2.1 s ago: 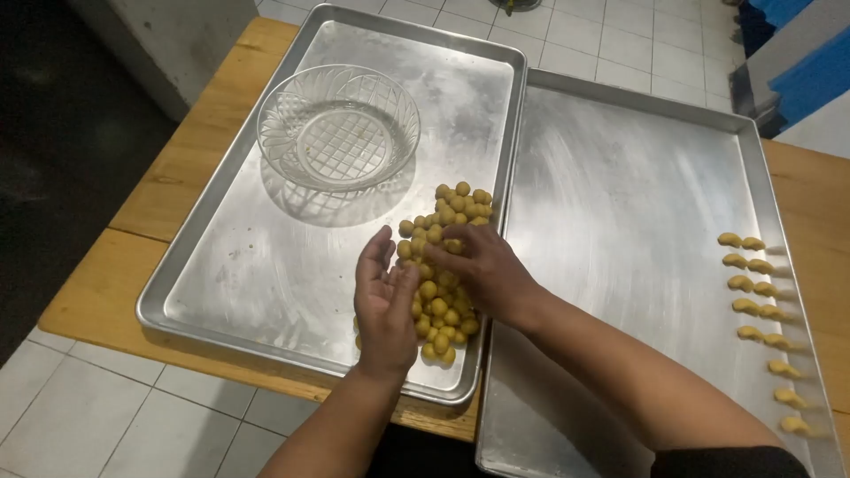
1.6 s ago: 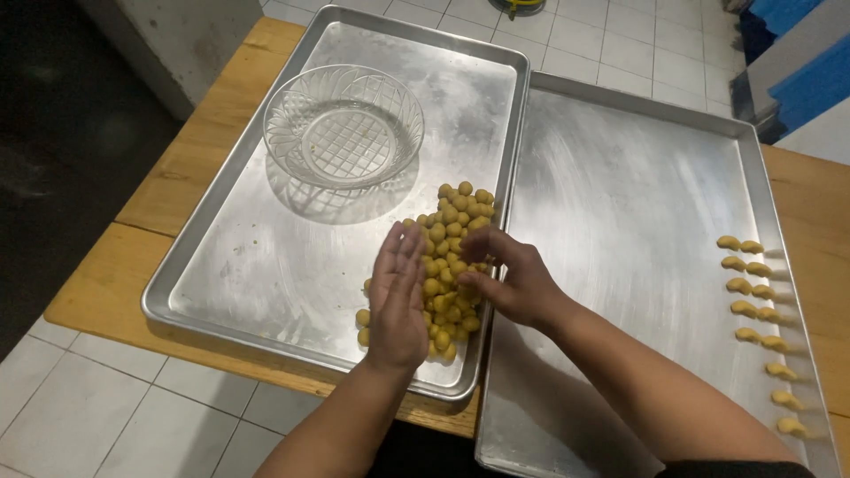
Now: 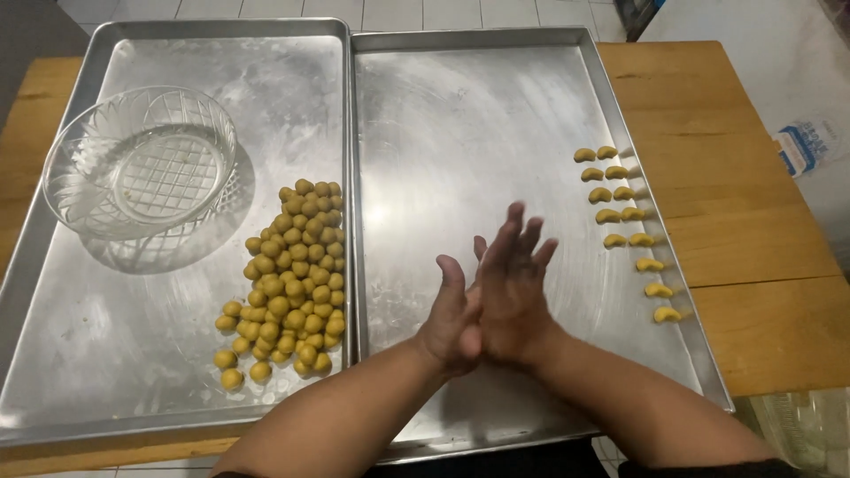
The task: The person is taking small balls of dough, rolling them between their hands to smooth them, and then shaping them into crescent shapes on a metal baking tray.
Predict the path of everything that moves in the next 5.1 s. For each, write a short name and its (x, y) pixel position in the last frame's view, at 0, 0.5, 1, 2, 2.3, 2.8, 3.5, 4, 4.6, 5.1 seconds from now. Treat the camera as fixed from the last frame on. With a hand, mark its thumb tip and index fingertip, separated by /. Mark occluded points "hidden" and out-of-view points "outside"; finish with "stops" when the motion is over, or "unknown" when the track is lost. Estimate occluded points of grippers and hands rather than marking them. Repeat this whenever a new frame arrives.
small yellow dough piece: hidden hidden hidden (497, 311) (554, 293) (634, 267) (615, 257) stops
left hand: (422, 253)/(504, 242) (428, 303)/(469, 251) (422, 252)/(515, 214) (456, 241)/(478, 236) (542, 253)/(524, 238) (591, 274)/(569, 246) (570, 257)/(578, 256) (575, 253)/(569, 247) (324, 286)/(329, 256) (231, 308)/(229, 280)
right hand: (447, 308)/(503, 225) (459, 409)/(471, 275) (460, 320)/(504, 220) (499, 319)/(490, 300) (537, 315)/(528, 305) (633, 270)/(631, 261) (618, 258)/(617, 248) (628, 262)/(635, 235) (437, 277)/(424, 246) (305, 293)/(290, 274)

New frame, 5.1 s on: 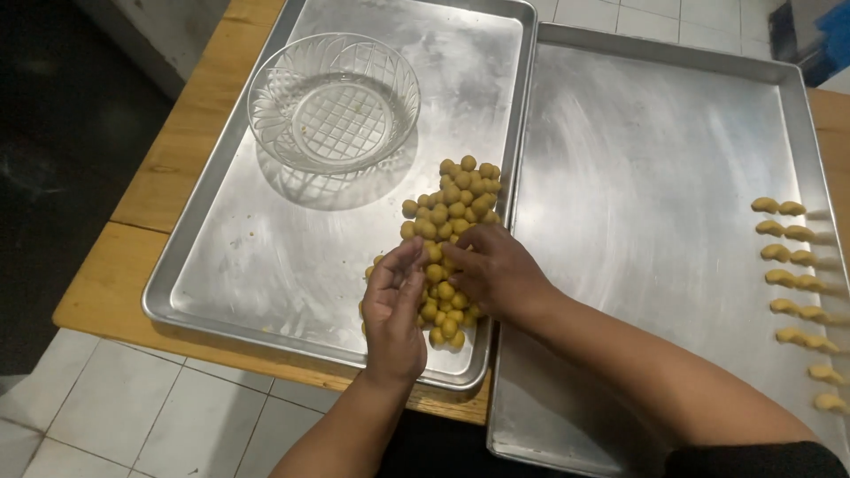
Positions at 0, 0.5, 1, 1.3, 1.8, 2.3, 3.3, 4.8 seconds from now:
small yellow dough piece: hidden (481, 311) hidden hidden hidden hidden (673, 344) outside
left hand: (415, 276)/(410, 247) (451, 248)/(512, 236) (565, 264)/(644, 259) (630, 276)/(722, 304) (758, 305)/(770, 302) (706, 302)/(761, 280) (615, 270)/(676, 280) (768, 349)/(737, 318)
right hand: (453, 276)/(445, 254) (474, 339)/(461, 285) (648, 350)/(660, 245) (666, 458)/(707, 320) (725, 364)/(793, 266) (676, 428)/(760, 303) (698, 359)/(726, 320) outside

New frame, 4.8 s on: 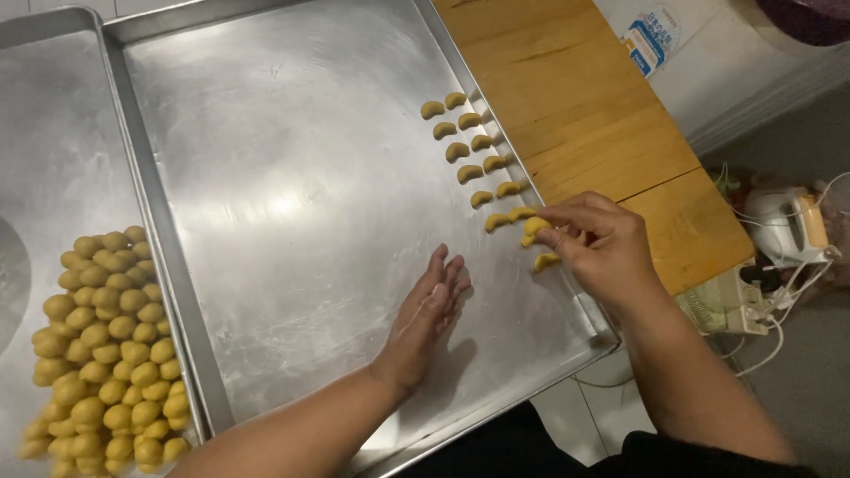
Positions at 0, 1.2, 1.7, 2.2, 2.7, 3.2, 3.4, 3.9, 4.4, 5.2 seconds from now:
small yellow dough piece: (534, 228) (514, 248) stops
left hand: (440, 283)/(441, 248) (452, 283)/(429, 248) (169, 362)/(183, 304) outside outside (36, 417)/(116, 339) (76, 381)/(155, 346) (215, 343)/(299, 299) (137, 449)/(289, 276) (196, 374)/(296, 283)
right hand: (534, 232)/(537, 211) (524, 243)/(518, 208) (382, 323)/(367, 295) (193, 384)/(158, 366) (95, 415)/(74, 415) outside/(110, 459) outside/(91, 351) outside/(224, 446) (300, 421)/(303, 265) (293, 391)/(323, 229)

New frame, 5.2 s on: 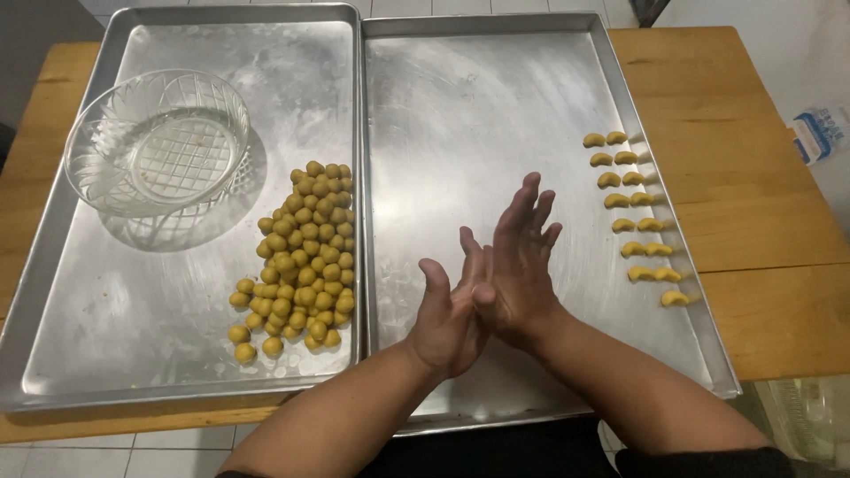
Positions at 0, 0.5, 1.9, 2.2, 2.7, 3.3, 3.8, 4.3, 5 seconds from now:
small yellow dough piece: hidden (459, 299) (595, 152) (571, 133) (560, 139) (556, 141) (531, 208) (541, 220) (526, 220)
left hand: (414, 265)/(470, 234) (401, 242)/(478, 225) (546, 213)/(533, 205) (553, 217)/(534, 203) (543, 225)/(534, 206) (543, 228)/(536, 211) (520, 197)/(513, 194) (539, 216)/(545, 207) (513, 195)/(520, 200)
right hand: (475, 304)/(523, 192) (473, 302)/(479, 242) (596, 152)/(599, 141) (569, 138)/(573, 131) (558, 137)/(568, 142) (564, 144)/(558, 142) (542, 213)/(538, 200) (547, 220)/(542, 211) (535, 220)/(528, 205)

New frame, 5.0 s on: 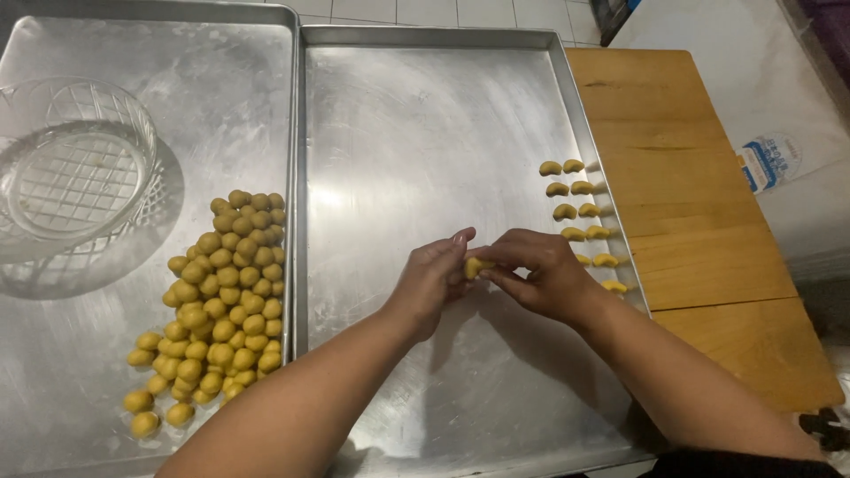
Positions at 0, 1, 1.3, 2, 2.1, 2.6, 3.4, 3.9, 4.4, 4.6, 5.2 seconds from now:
small yellow dough piece: (474, 267) hidden hidden hidden hidden (452, 304) (461, 296) (451, 293) (534, 173) (521, 166) (520, 168)
left hand: (461, 239)/(471, 239) (384, 389)/(417, 223) (408, 362)/(466, 214) (382, 245)/(466, 233) (385, 250)/(461, 237) (376, 231)/(466, 218) (434, 244)/(461, 228) (420, 243)/(456, 231) (479, 261)/(482, 246) (491, 266)/(483, 245) (503, 278)/(484, 250)
right hand: (483, 270)/(475, 255) (421, 328)/(456, 208) (433, 339)/(470, 218) (419, 382)/(454, 246) (425, 329)/(465, 224) (473, 290)/(474, 257) (461, 297)/(457, 281) (452, 300)/(446, 269) (538, 185)/(535, 166) (529, 171)/(524, 157) (540, 155)/(538, 142)

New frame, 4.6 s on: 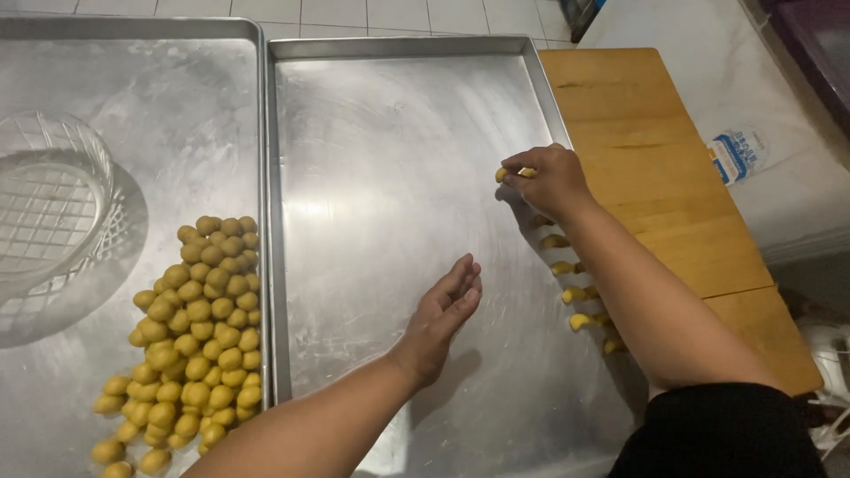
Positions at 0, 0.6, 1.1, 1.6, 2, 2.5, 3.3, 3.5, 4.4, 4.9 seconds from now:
small yellow dough piece: hidden hidden hidden hidden hidden hidden (214, 429) (282, 462) hidden hidden
left hand: (479, 285)/(469, 259) (491, 295)/(471, 264) (485, 299)/(473, 267) (489, 291)/(473, 270) (448, 330)/(432, 281) (132, 403)/(117, 348) (163, 359)/(243, 329) (169, 355)/(281, 365) (346, 295)/(457, 280) (338, 336)/(430, 276)
right hand: (510, 179)/(504, 164) (521, 162)/(517, 149) (498, 177)/(493, 170) (517, 164)/(516, 133) (477, 216)/(471, 198) (243, 331)/(223, 320) (205, 453)/(192, 421) (281, 454)/(232, 347) outside/(383, 353) (412, 363)/(471, 244)

